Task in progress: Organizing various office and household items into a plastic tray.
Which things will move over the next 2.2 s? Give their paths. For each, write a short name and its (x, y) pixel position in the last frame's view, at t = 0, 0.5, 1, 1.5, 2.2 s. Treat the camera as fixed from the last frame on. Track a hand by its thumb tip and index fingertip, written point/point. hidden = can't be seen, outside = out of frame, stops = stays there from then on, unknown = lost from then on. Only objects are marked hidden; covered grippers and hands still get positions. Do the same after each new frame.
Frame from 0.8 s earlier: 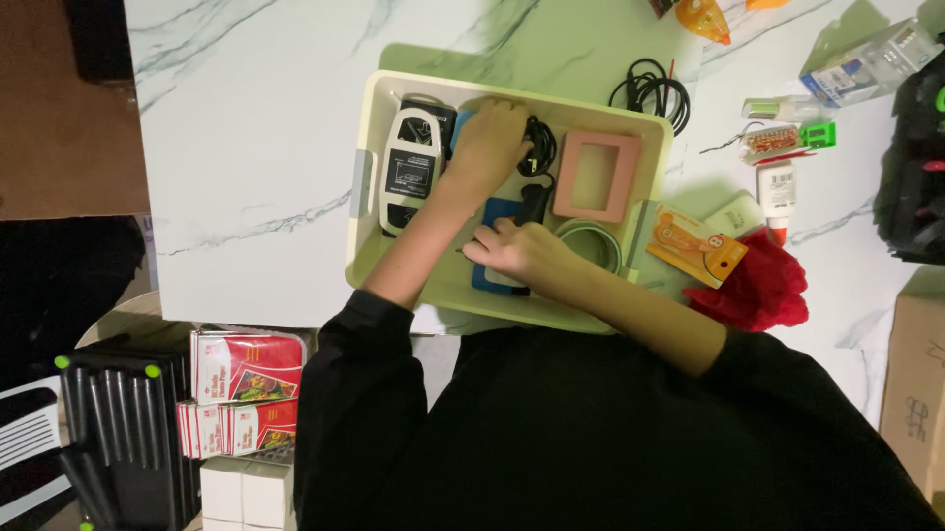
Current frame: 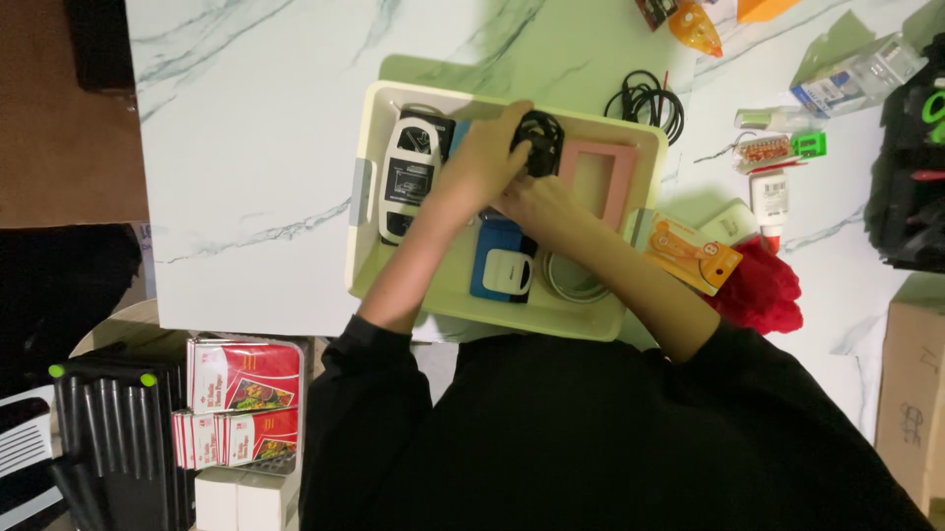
black glue gun with coiled cord: (534, 155) (522, 149) (517, 160) (525, 172) (535, 177)
left hand: (528, 145)/(526, 102) (501, 134)/(487, 109) (504, 129)/(488, 106) (518, 152)/(497, 123) (535, 177)/(527, 126)
right hand: (515, 207)/(493, 188) (503, 215)/(501, 201) (533, 235)/(546, 209) (528, 209)/(545, 200) (582, 158)/(583, 139)

